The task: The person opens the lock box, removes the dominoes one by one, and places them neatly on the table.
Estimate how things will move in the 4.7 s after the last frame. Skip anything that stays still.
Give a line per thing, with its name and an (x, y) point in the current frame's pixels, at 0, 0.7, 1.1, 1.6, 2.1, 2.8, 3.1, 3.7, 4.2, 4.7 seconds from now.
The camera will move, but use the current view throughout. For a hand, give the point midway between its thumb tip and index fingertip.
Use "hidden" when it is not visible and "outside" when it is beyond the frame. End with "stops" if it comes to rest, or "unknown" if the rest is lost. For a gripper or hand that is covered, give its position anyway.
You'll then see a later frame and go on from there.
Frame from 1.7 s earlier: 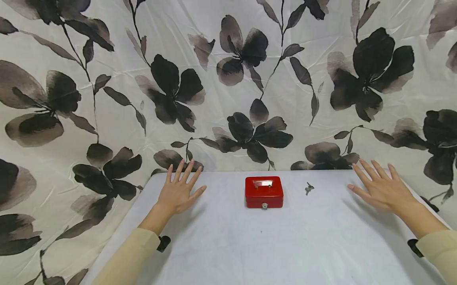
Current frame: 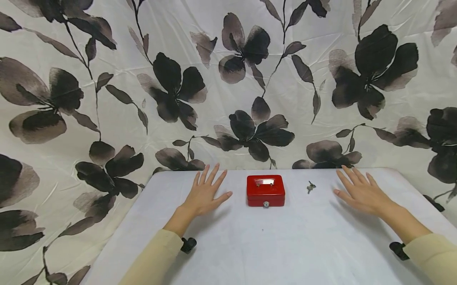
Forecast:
right hand: (327, 180) (319, 181) (316, 180) (314, 182) (310, 183) (308, 183) (306, 184) (304, 189) (305, 191) (306, 192)

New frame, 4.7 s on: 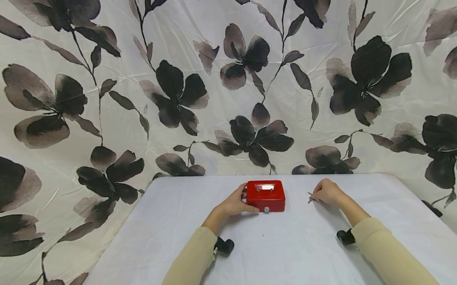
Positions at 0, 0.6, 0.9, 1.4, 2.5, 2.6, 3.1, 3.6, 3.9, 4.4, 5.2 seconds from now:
right hand: (306, 197) (306, 196) (306, 195) (304, 196) (303, 196) (303, 196) (303, 194) (302, 191) (302, 189) (301, 187) (300, 184)

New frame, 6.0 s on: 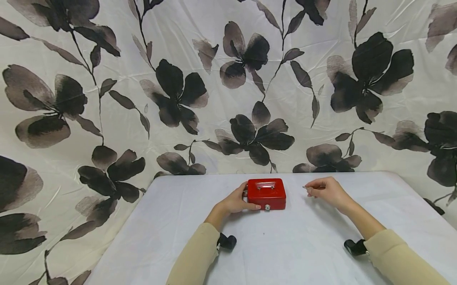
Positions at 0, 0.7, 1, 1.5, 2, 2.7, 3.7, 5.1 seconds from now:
small silver keys on a ring: (308, 190) (308, 192) (307, 192) (304, 194) (301, 198) (298, 200) (290, 204) (275, 205)
right hand: (298, 187) (298, 190) (296, 190) (293, 191) (291, 195) (288, 199) (281, 203) (268, 205)

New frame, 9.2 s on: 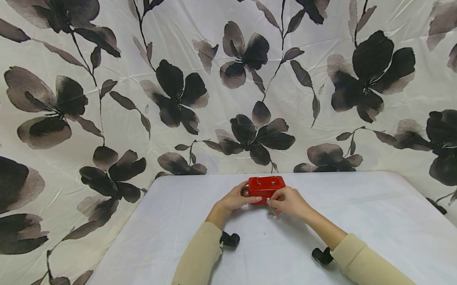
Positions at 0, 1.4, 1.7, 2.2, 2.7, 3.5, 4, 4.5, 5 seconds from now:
right hand: (262, 202) (263, 201) (264, 202) (262, 205) (260, 206) (260, 206) (263, 208) (269, 208) (275, 203)

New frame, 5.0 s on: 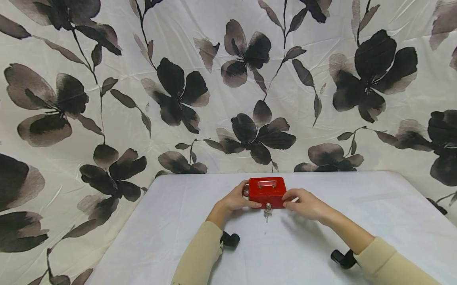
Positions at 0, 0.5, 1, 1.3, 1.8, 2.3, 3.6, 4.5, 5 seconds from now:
right hand: (275, 202) (278, 197) (274, 188) (271, 187) (270, 188) (270, 186) (270, 177) (270, 170) (271, 167)

